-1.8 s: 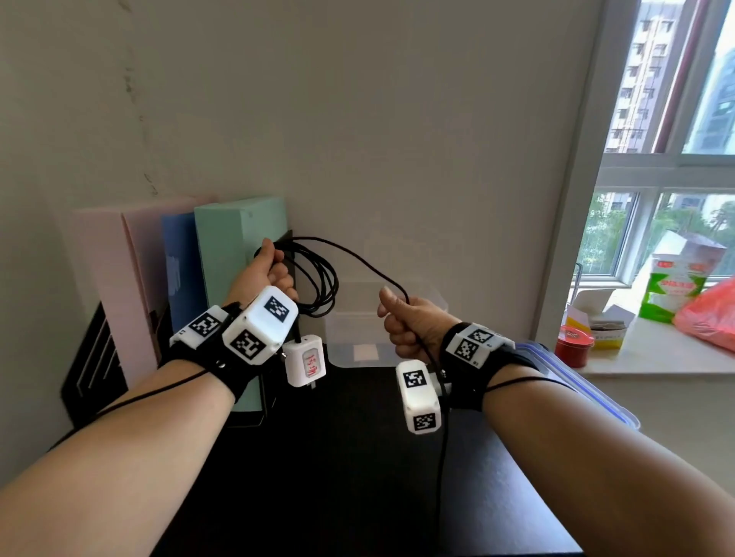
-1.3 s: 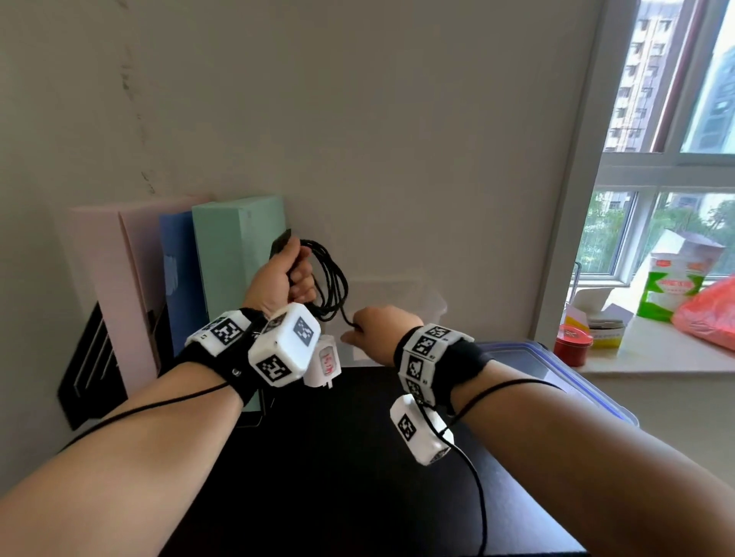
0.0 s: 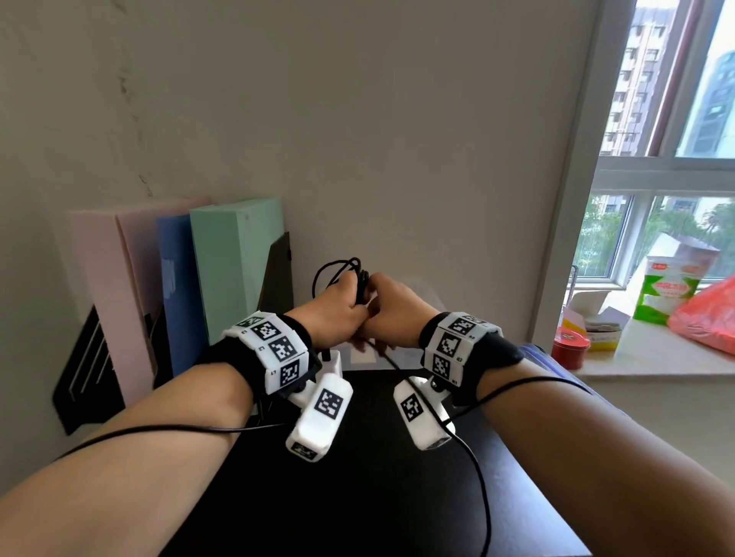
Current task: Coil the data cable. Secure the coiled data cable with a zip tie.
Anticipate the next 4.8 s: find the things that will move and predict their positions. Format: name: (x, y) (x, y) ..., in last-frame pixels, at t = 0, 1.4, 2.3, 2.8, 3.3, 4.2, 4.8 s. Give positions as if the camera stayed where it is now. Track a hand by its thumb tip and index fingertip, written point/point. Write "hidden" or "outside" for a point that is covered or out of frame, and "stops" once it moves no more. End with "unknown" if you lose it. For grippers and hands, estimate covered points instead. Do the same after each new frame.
black data cable with white charger: (345, 283) (357, 307) (326, 283) (369, 319) (323, 288) (332, 301) (363, 334)
left hand: (366, 302)/(367, 293) (345, 256)/(339, 285) (331, 252)/(331, 262) (363, 262)/(373, 299) (300, 240)/(288, 267) (341, 267)/(338, 285) (383, 313)/(396, 306)
right hand: (362, 326)/(360, 305) (384, 263)/(382, 280) (368, 319)/(359, 319) (371, 277)/(384, 270) (416, 278)/(422, 292) (355, 341)/(341, 334) (372, 346)/(352, 295)

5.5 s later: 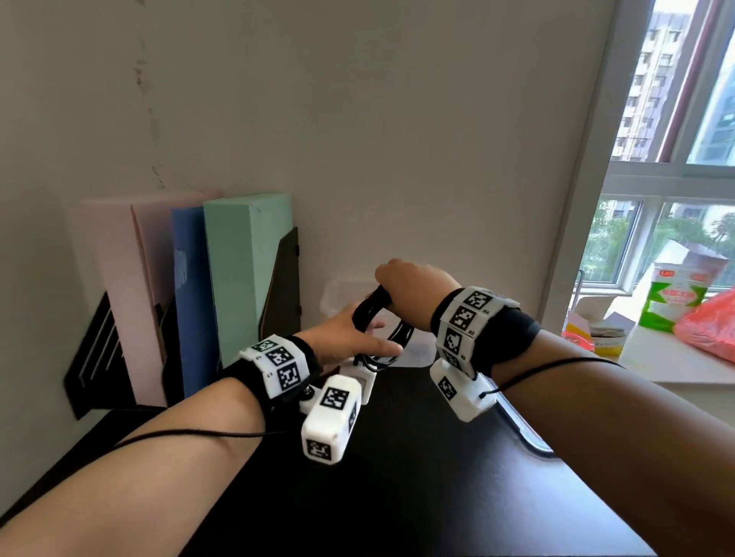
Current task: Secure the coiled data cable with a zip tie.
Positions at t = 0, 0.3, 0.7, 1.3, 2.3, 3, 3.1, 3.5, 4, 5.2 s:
black data cable with white charger: (377, 324) (373, 333) (367, 330) (348, 307) (354, 295) (382, 298) (384, 298) (370, 301) (376, 313) (360, 290)
left hand: (406, 352)/(395, 292) (395, 361)/(403, 324) (405, 356)/(387, 352) (384, 329)/(365, 330) (381, 291)/(372, 314) (394, 276)/(392, 316) (400, 276)/(397, 315) (395, 289)/(381, 321) (394, 306)/(401, 321) (391, 310)/(358, 315)
right hand: (383, 288)/(383, 287) (357, 300)/(370, 299) (356, 301)/(360, 295) (391, 310)/(414, 325) (375, 285)/(374, 284) (416, 274)/(404, 270) (413, 269)/(401, 265) (393, 280)/(380, 284) (404, 284)/(390, 278) (402, 301)/(397, 305)

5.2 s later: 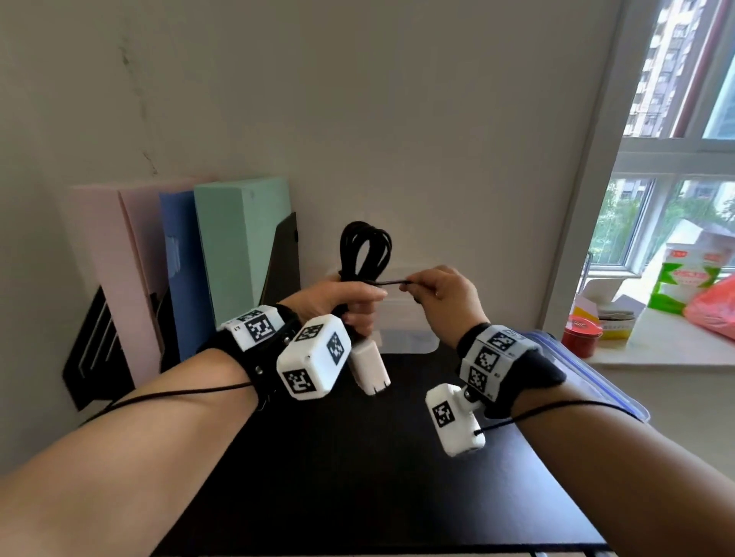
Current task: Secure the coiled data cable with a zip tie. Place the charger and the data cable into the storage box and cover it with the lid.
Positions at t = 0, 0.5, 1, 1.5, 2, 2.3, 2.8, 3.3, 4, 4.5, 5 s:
black data cable with white charger: (359, 276) (378, 284) (371, 288) (369, 288) (372, 296) (362, 293) (380, 301) (398, 293) (379, 221) (407, 239) (393, 286)
left hand: (392, 295)/(356, 301) (377, 252)/(394, 299) (364, 260)/(382, 294) (377, 268)/(374, 301) (385, 274)/(382, 309) (369, 271)/(366, 306) (394, 325)/(384, 327) (417, 318)/(408, 328) (400, 319)/(389, 294) (374, 267)/(355, 262) (375, 298)/(343, 295)
right hand: (404, 286)/(398, 290) (385, 263)/(382, 267) (389, 299)/(371, 278) (369, 291)/(382, 272) (392, 280)/(391, 280) (384, 297)/(377, 310) (429, 273)/(426, 272) (393, 283)/(390, 262) (404, 191)/(405, 193) (431, 243)/(436, 235) (423, 289)/(432, 289)

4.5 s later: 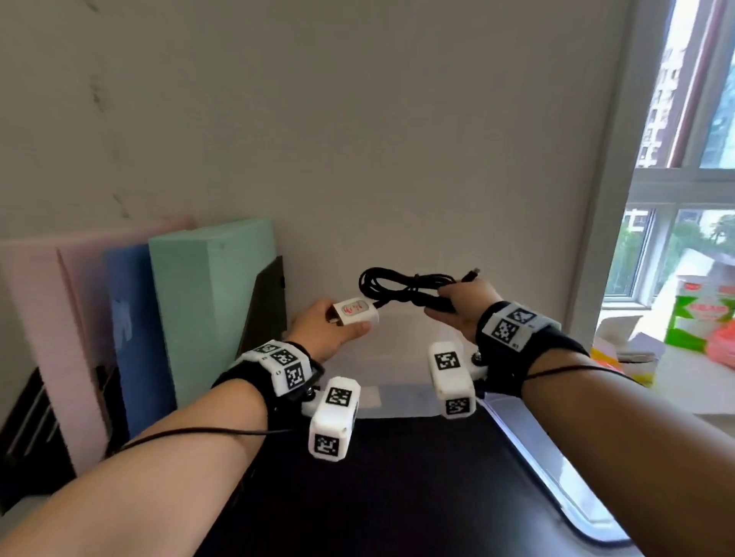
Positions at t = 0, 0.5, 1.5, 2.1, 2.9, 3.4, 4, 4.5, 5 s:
black data cable with white charger: (408, 289) (392, 339) (407, 404) stops
clear lid with blue rim: (557, 459) (557, 459) (557, 459) (557, 459) (683, 475) (691, 401) (436, 315) (410, 351) (405, 348)
left hand: (370, 322)/(348, 314) (371, 353)/(336, 348) (382, 369)/(354, 358) (572, 390)/(570, 385) (672, 500)/(618, 458) (599, 373)/(584, 367) (354, 296)/(361, 291) (335, 355)/(330, 357) (327, 350)/(331, 363)
right hand: (434, 292)/(440, 282) (426, 340)/(436, 341) (454, 360)/(463, 366) (653, 429)/(664, 437) (712, 472)/(708, 473) (680, 319)/(683, 333) (507, 320)/(511, 324) (488, 353)/(486, 369) (480, 353)/(480, 364)

